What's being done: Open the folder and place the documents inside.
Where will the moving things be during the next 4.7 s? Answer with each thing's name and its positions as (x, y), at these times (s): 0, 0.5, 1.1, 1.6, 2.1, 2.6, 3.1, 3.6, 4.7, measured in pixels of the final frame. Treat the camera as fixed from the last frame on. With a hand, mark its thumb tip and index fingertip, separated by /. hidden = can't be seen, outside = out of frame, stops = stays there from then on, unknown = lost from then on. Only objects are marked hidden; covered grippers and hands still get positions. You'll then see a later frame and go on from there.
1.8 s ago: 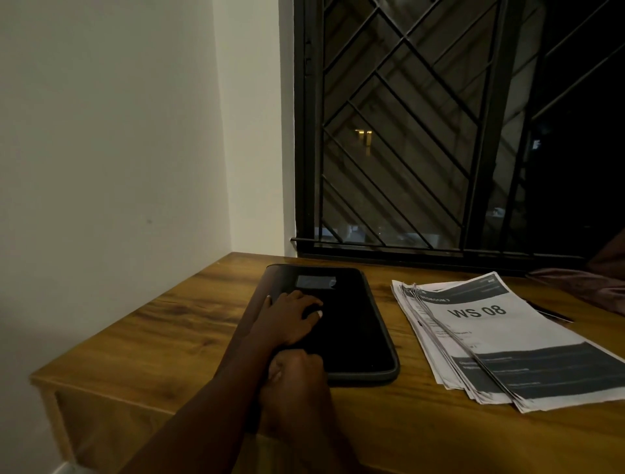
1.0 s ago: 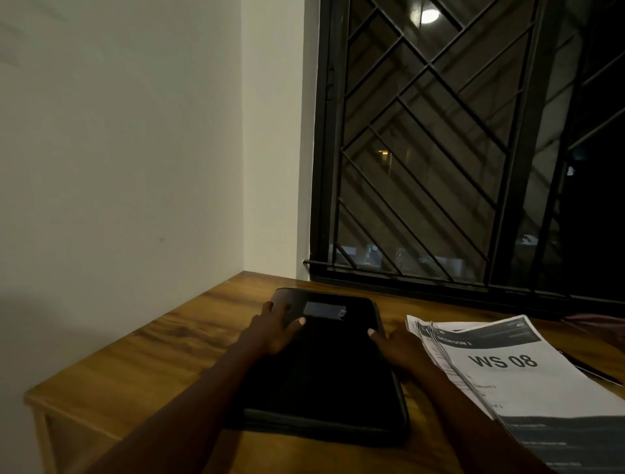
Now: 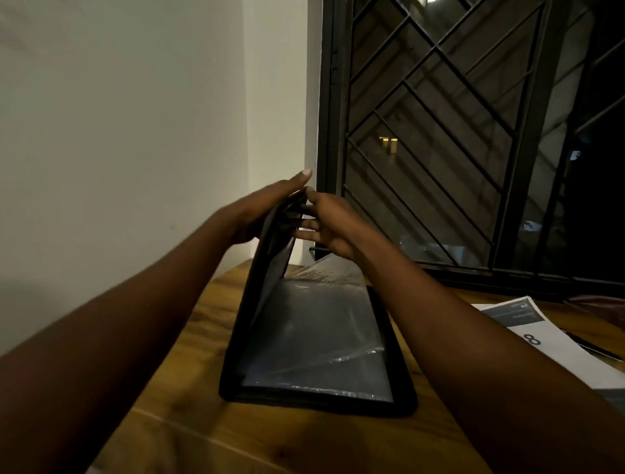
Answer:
black zip folder with plastic sleeves: (312, 332) (270, 327) (272, 339) (273, 350) (285, 332) stops
"WS 08" paper packet: (552, 352) (552, 352) (552, 352) (552, 352) (552, 352) (564, 326) (623, 336) (619, 349) (624, 303)
left hand: (315, 180)/(314, 203) (185, 252)/(184, 228) (201, 287)/(176, 273) (285, 299)/(272, 283) (370, 326)/(366, 309) (430, 312)/(427, 294) (456, 318)/(451, 300) (461, 325)/(451, 304) (477, 287)/(450, 275)
right hand: (306, 190)/(291, 199) (305, 262)/(301, 265) (324, 306)/(339, 293) (349, 308)/(364, 291) (391, 322)/(384, 317) (526, 309)/(521, 300) (529, 328)/(537, 312) (548, 309)/(549, 311) (565, 267)/(564, 268)

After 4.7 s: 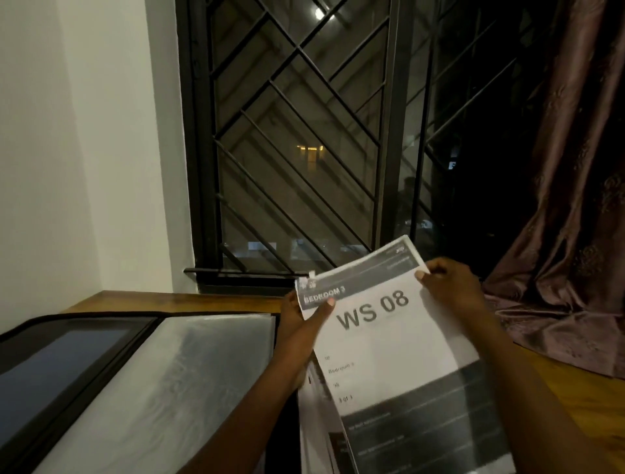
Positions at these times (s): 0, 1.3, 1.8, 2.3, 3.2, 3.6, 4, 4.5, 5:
black zip folder with plastic sleeves: (127, 386) (112, 376) (112, 377) (107, 377) (118, 375) (127, 375) (132, 374) (120, 363) (122, 366)
"WS 08" paper packet: (395, 362) (281, 251) (289, 249) (245, 220) (234, 263) (236, 267) (226, 298) (218, 307) (221, 327)
left hand: (338, 304)/(317, 292) (216, 321)/(207, 319) (202, 311)/(209, 310) (222, 320)/(229, 323) (188, 317)/(186, 321) (190, 313)/(173, 320) (217, 314)/(200, 316) (265, 307)/(262, 305) (253, 308)/(251, 307)
right hand: (417, 273)/(418, 274) (305, 262)/(314, 260) (311, 262)/(321, 261) (275, 234)/(286, 227) (263, 266)/(268, 260) (264, 273)/(268, 268) (251, 296)/(252, 296) (265, 303)/(261, 302) (260, 293)/(260, 278)

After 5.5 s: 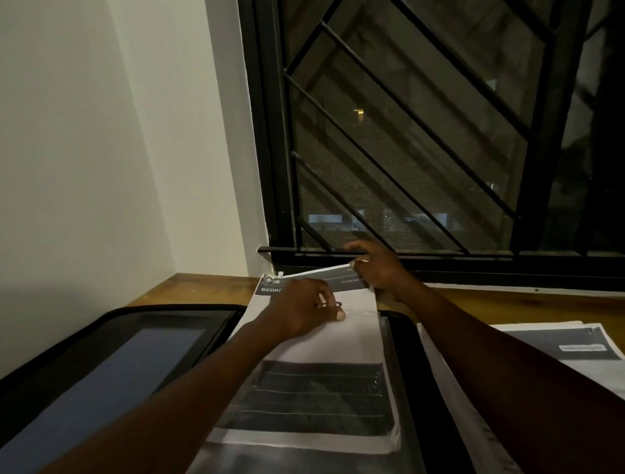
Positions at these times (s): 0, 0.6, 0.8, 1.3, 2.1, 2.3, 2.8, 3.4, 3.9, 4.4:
black zip folder with plastic sleeves: (190, 381) (204, 380) (201, 377) (206, 381) (208, 391) (200, 397) (187, 417) (219, 417) (214, 435) (217, 383)
"WS 08" paper packet: (311, 357) (314, 378) (311, 392) (311, 401) (315, 404) (316, 411) (236, 364) (117, 416) (119, 429) (149, 370)
left hand: (345, 313)/(335, 306) (333, 303)/(327, 307) (328, 300)/(328, 305) (331, 301)/(332, 304) (331, 294)/(319, 271) (330, 305)/(314, 280) (223, 204)/(259, 270) outside/(10, 364) (130, 392)/(137, 362) (323, 357)/(322, 321)
right hand: (352, 262)/(343, 247) (355, 293)/(342, 290) (353, 303)/(343, 305) (339, 311)/(354, 323) (352, 288)/(365, 289) (343, 367)/(339, 356) (208, 224)/(208, 304) (100, 414)/(142, 361) (110, 429)/(144, 378) (425, 338)/(423, 318)

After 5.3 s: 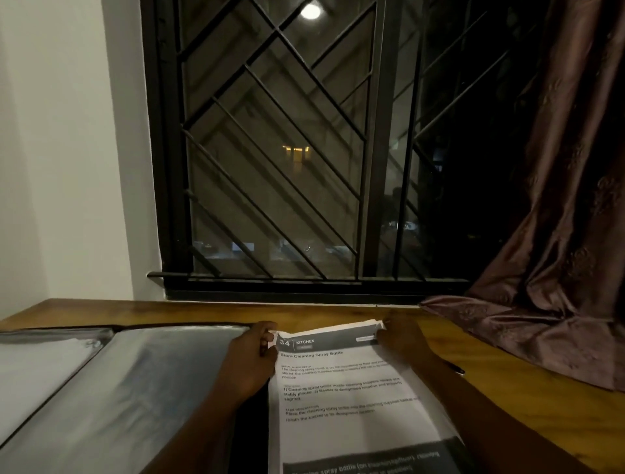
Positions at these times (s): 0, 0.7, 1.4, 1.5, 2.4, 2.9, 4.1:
black zip folder with plastic sleeves: (93, 396) (93, 396) (93, 396) (93, 396) (77, 403) (73, 411) (66, 414)
"34 Kitchen" paper packet: (352, 406) (354, 368) (329, 293) (327, 292) (270, 282) (263, 277) (185, 221)
left hand: (274, 346)/(277, 324) (291, 316)/(279, 300) (290, 271)/(287, 261) (286, 275)/(284, 262) (174, 333)/(183, 324) (186, 334)/(181, 339) (195, 328)/(199, 326)
right hand: (378, 331)/(380, 327) (380, 270)/(381, 269) (359, 274)/(364, 266) (361, 261)/(365, 255) (295, 306)/(296, 307) (283, 304)/(282, 304) (246, 227)/(258, 222)

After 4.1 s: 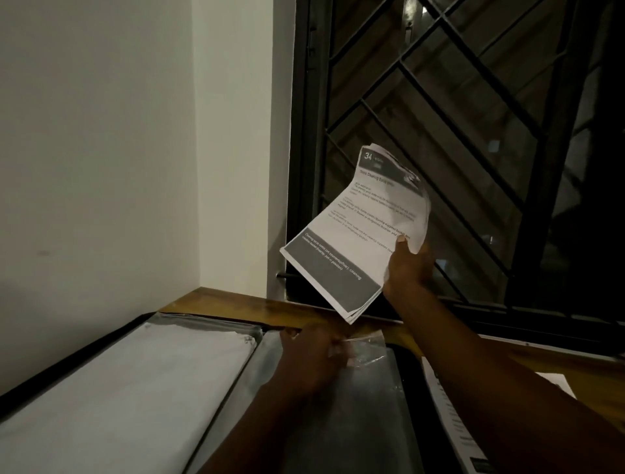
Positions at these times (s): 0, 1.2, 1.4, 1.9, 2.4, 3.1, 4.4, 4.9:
black zip folder with plastic sleeves: (220, 401) (230, 383) (236, 383) (234, 384) (227, 389) (228, 394) (210, 417) (199, 449)
"34 Kitchen" paper packet: (363, 230) (333, 306) (336, 323) (316, 353) (321, 379) (319, 411) (315, 409) (190, 381)
left hand: (347, 343)/(348, 341) (315, 330)/(303, 332) (353, 341)/(329, 342) (377, 332)/(370, 336) (356, 345)/(352, 341) (354, 342)/(354, 340) (347, 317)/(336, 307) (200, 253)/(207, 272)
right hand: (398, 237)/(407, 232) (367, 298)/(363, 295) (368, 304)/(367, 305) (375, 328)/(364, 315) (371, 314)/(362, 285) (362, 331)/(361, 335) (354, 366)/(342, 354) (184, 249)/(174, 287)

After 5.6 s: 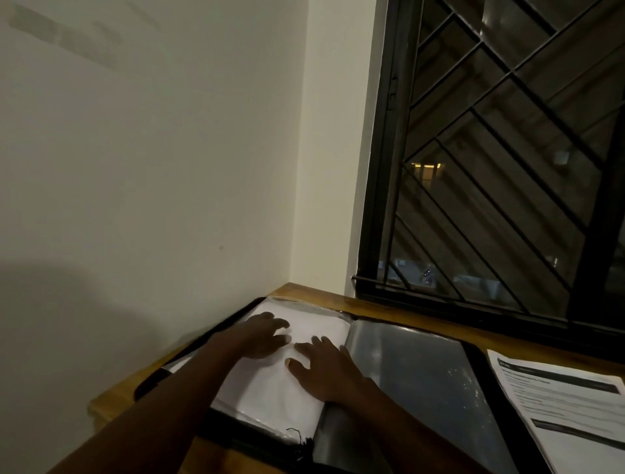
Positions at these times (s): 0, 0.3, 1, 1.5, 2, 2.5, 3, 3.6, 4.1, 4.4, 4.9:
black zip folder with plastic sleeves: (332, 386) (331, 390) (324, 368) stops
"34 Kitchen" paper packet: (273, 371) (268, 369) (284, 346) stops
paper packet with two thin dark stripes: (571, 420) (571, 420) (571, 420) (612, 467) (597, 465) outside (610, 325) (513, 320) (485, 301) (502, 303) (501, 302)
left hand: (286, 338)/(285, 323) (301, 341)/(296, 325) (438, 353)/(425, 326) (517, 382)/(531, 359) (540, 407)/(533, 372) (575, 354)/(534, 323) (558, 323)/(545, 307) (451, 296)/(458, 306) (425, 342)/(415, 328) (413, 332)/(415, 335) (411, 324)/(419, 327)
right hand: (289, 358)/(297, 340) (301, 353)/(310, 332) (478, 356)/(475, 342) outside outside outside outside (556, 333)/(554, 329) (497, 326)/(492, 326) (510, 330)/(507, 329) (514, 332)/(509, 329)

